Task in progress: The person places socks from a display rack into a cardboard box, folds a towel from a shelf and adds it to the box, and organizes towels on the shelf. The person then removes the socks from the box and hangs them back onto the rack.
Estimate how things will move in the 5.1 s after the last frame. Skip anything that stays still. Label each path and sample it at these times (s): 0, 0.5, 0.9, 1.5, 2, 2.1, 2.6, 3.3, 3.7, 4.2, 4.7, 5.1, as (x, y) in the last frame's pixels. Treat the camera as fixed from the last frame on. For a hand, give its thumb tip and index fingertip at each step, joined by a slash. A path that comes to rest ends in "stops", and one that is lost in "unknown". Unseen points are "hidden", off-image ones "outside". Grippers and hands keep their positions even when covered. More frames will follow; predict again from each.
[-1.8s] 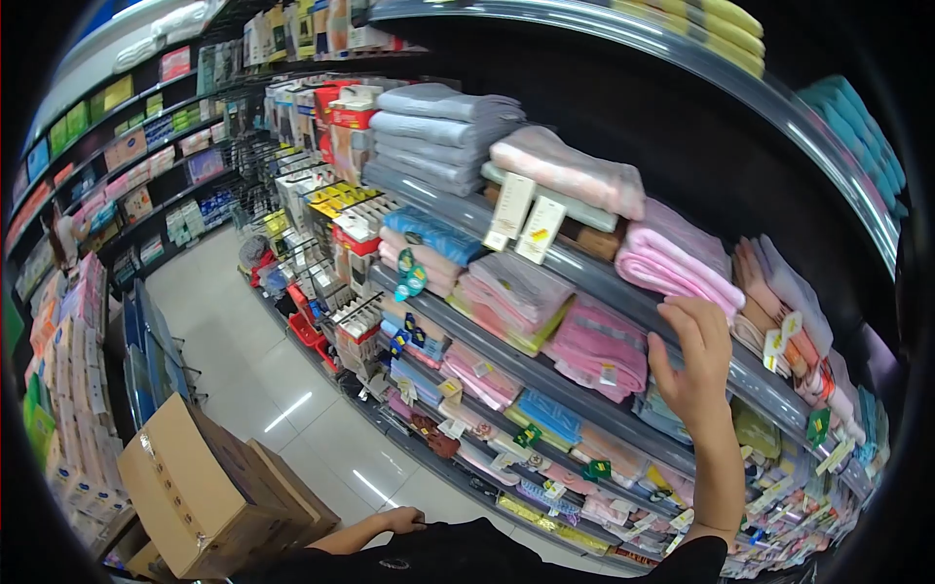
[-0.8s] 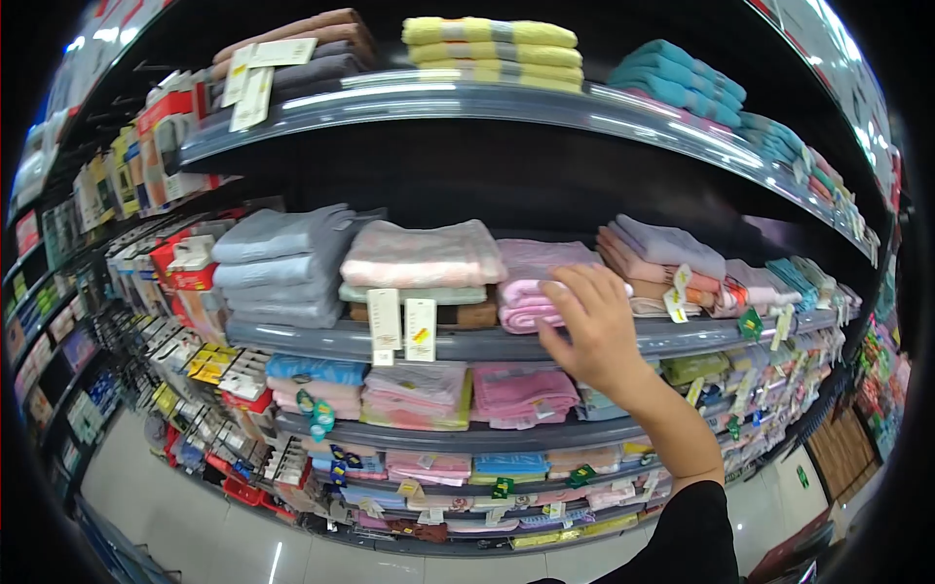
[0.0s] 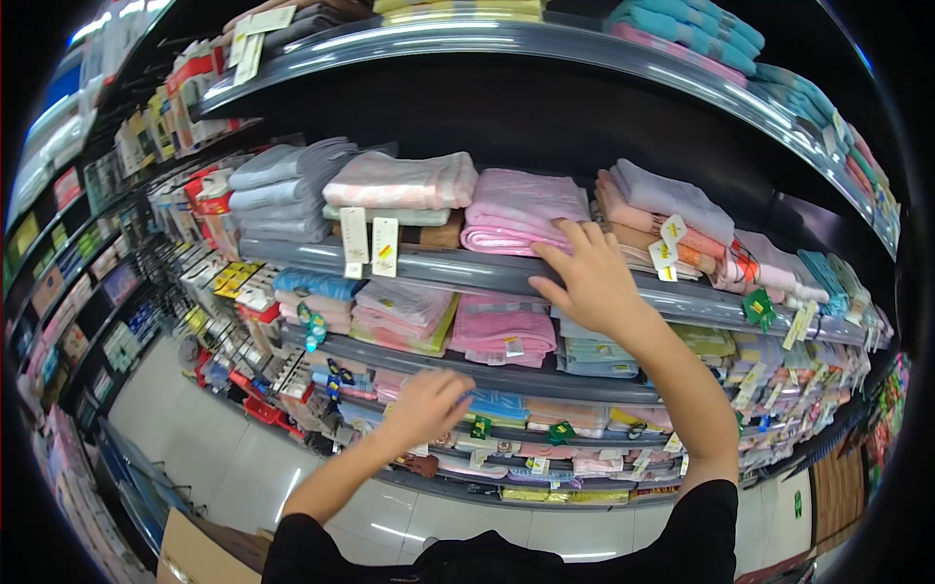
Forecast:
stack of patterned towels with tags: (402, 197) (409, 198) (404, 193) (420, 141) (457, 153) (464, 158) (515, 177) (530, 194) (532, 197) (523, 196) (536, 203) (540, 207)
stack of pink towels: (523, 213) (516, 214) (516, 216) (501, 210) (373, 193) (371, 197) (392, 201) stops
left hand: (465, 400)/(466, 386) (426, 226)/(439, 173) (425, 239)/(476, 184) (424, 116)/(415, 76) (520, 171)/(549, 143) (529, 175)/(557, 146) (570, 186)/(593, 160) (576, 191)/(584, 152) (472, 212)/(486, 172) (473, 217)/(495, 178) (470, 259)/(510, 229) (479, 240)/(474, 201)
right hand: (540, 282)/(542, 247) (531, 240)/(538, 212) (538, 242)/(540, 212) (511, 251)/(511, 204) (399, 216)/(406, 175) (386, 211)/(391, 170) (462, 240)/(463, 224) (541, 263)/(542, 242) (596, 256)/(600, 221) (583, 228)/(563, 188) (551, 295)/(555, 261) (535, 291)/(543, 285)

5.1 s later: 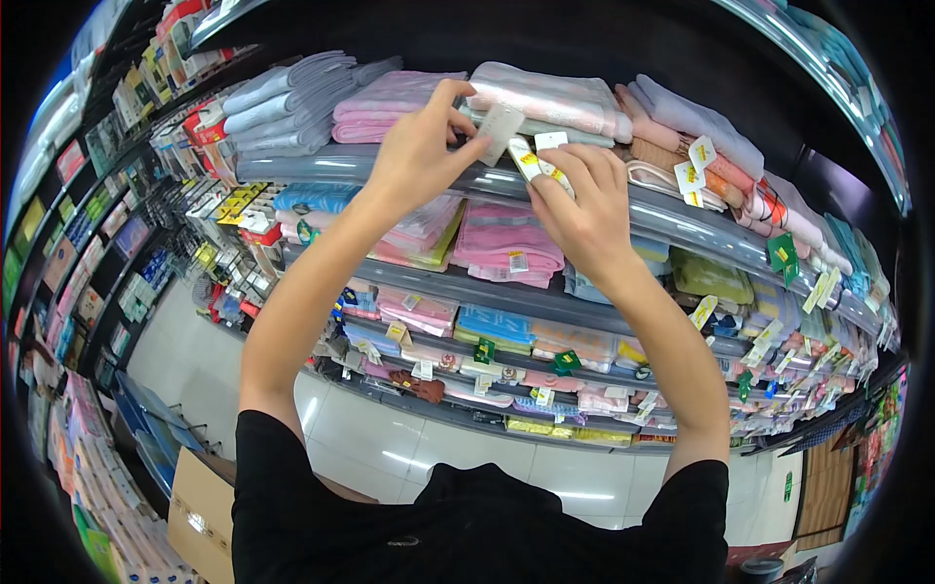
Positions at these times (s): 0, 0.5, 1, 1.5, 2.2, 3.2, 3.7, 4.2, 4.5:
left hand: (476, 137)/(470, 96) (476, 149)/(460, 119) (486, 124)/(482, 123) (444, 128)/(438, 115) (477, 131)/(465, 114) (465, 460)/(459, 464) (423, 496)/(417, 499) (331, 539)/(321, 538) (315, 579)/(305, 578)
right hand: (537, 195)/(546, 187) (538, 207)/(542, 191) (558, 159)/(568, 118) (569, 130)/(564, 88) (575, 147)/(573, 107) (544, 484)/(543, 491) (532, 487)/(535, 493) (476, 447)/(483, 450) (431, 468)/(440, 463)

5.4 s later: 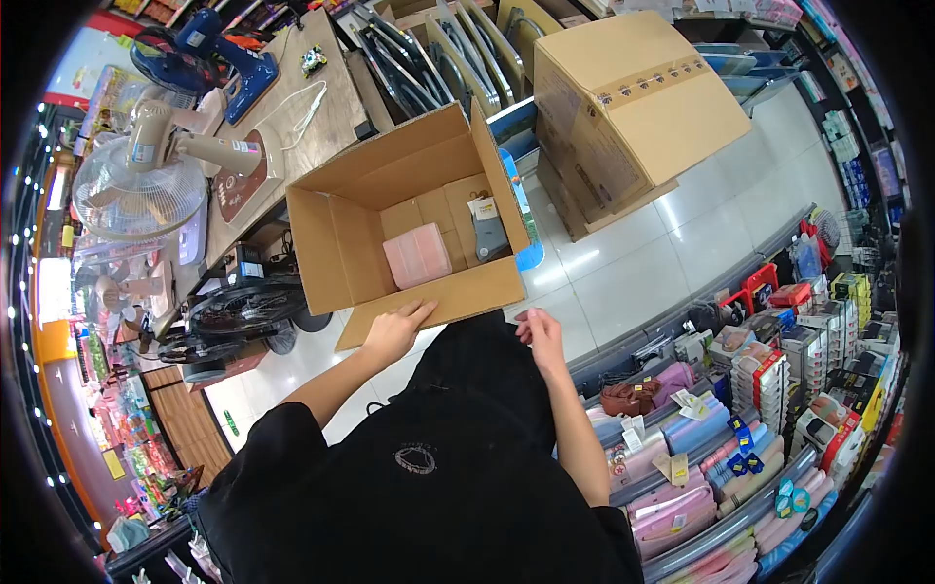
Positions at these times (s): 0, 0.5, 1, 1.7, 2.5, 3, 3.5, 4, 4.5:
open cardboard box: (409, 226) (404, 220) (406, 210) (394, 211) (396, 211) (397, 208) (397, 208) (427, 194) (427, 194)
left hand: (414, 325)/(431, 302) (410, 323)/(432, 296) (407, 306)/(427, 282) (405, 296)/(421, 278) (409, 289)/(422, 276) (408, 288)/(421, 276) (417, 252)/(417, 260) (411, 244)/(414, 228) (415, 257)/(423, 244)
right hand: (532, 309)/(518, 321) (510, 292)/(502, 309) (507, 316)/(477, 331) (457, 347)/(472, 348) (381, 333)/(401, 313) (341, 379)/(341, 366) (494, 318)/(496, 325) (498, 361)/(505, 361) (490, 328)/(496, 333)

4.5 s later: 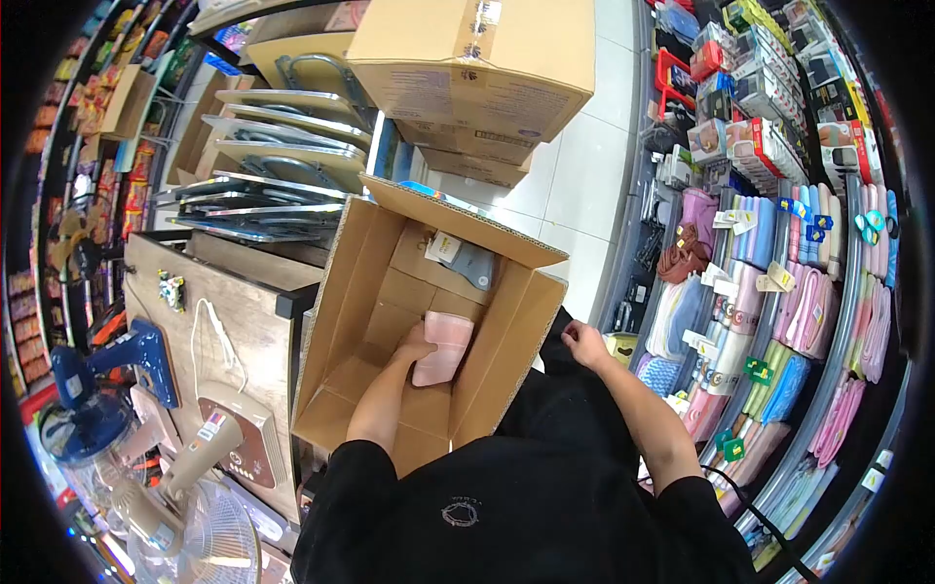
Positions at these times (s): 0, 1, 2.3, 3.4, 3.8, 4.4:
folded peach towel: (443, 347) (778, 321) (820, 246) (788, 382) (768, 435) (768, 430)
left hand: (434, 344)/(427, 327) (766, 344)/(740, 287) (791, 200)/(784, 245) (793, 301)/(774, 301) (764, 385)/(749, 404) (778, 379)/(759, 381)
right hand: (564, 336)/(569, 333) (768, 332)/(735, 294) (783, 261)/(803, 259) (761, 429)/(759, 423) (755, 413)/(763, 401) (750, 445)/(754, 434)

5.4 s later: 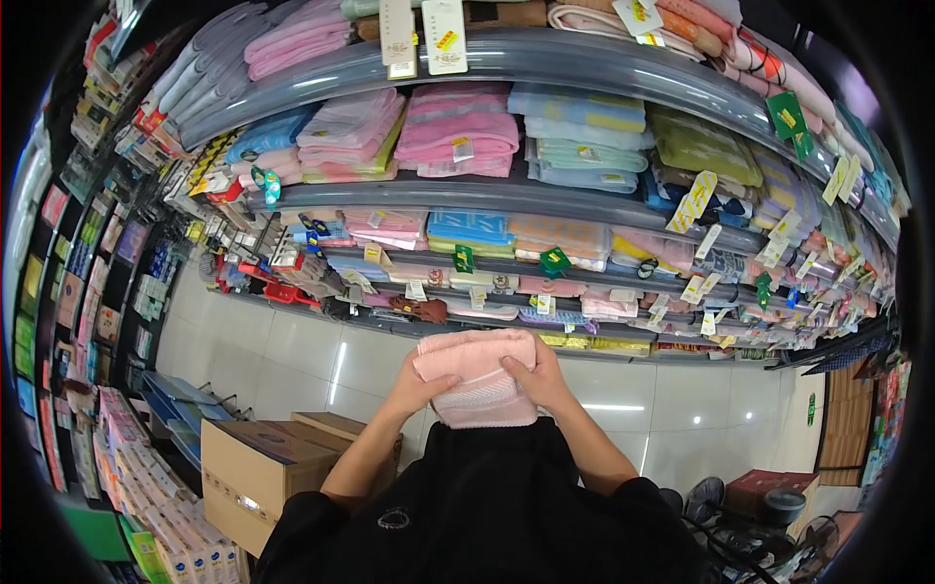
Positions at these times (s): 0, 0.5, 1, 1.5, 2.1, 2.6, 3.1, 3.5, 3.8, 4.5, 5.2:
folded peach towel: (476, 377) (523, 368) (579, 372) (580, 358) (567, 260) (552, 271) (540, 285) (367, 62) outside outside outside
left hand: (460, 381)/(453, 343) (500, 374)/(490, 356) (559, 364)/(553, 356) (564, 354)/(560, 335) (548, 219)/(562, 234) (539, 237)/(546, 252) (507, 285)/(528, 242) (292, 59)/(296, 30) outside outside (286, 39)/outside
right hand: (503, 357)/(504, 342) (548, 364)/(546, 343) (593, 390)/(589, 357) (603, 353)/(607, 330) (608, 343)/(600, 328) (586, 345)/(578, 334) (553, 314)/(588, 278) (485, 227)/(545, 145) (414, 263)/(435, 200) (402, 297)/(410, 258) (424, 320)/(423, 303)

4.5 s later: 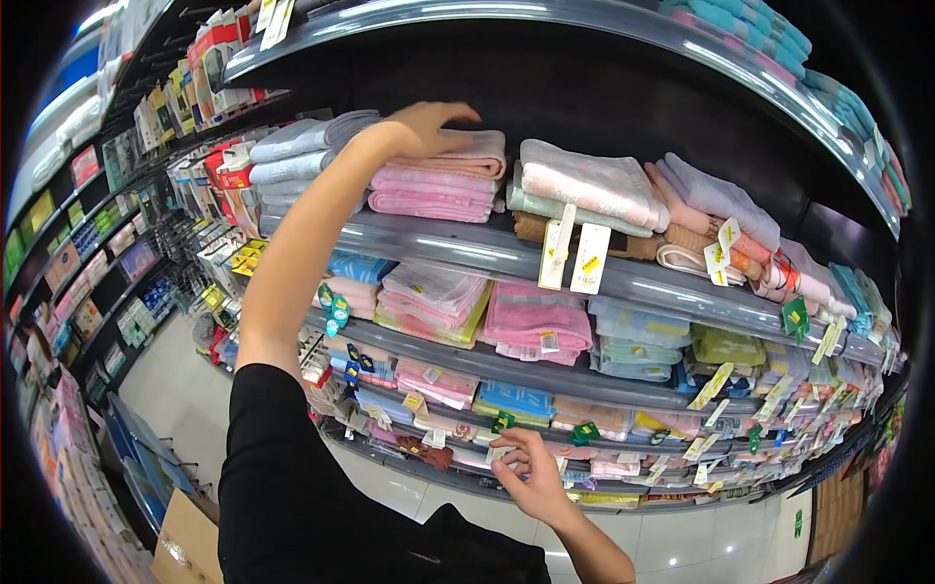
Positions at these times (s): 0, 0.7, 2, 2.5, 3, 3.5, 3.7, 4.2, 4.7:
stack of pink towels: (434, 190) (439, 196) (437, 192) (426, 202) (422, 190) (442, 194) (451, 203) (445, 203) (463, 206)
folded peach towel: (456, 152) (462, 151) (461, 143) (453, 156) (426, 90) (452, 118) (455, 151) (444, 147) (458, 157)
left hand: (455, 140)/(464, 107) (428, 186)/(460, 152) (420, 163)/(435, 133) (416, 189)/(439, 141) (412, 129)/(398, 105) (421, 148)/(419, 119) (421, 186)/(432, 142) (424, 177)/(420, 147) (449, 191)/(450, 166)
right hand: (494, 466)/(506, 434) (505, 484)/(504, 469) (483, 510)/(481, 492) (461, 229)/(463, 220) (465, 203)/(461, 193) (499, 210)/(498, 209) (493, 208)/(490, 204) (500, 210)/(498, 210) (511, 225)/(511, 223)

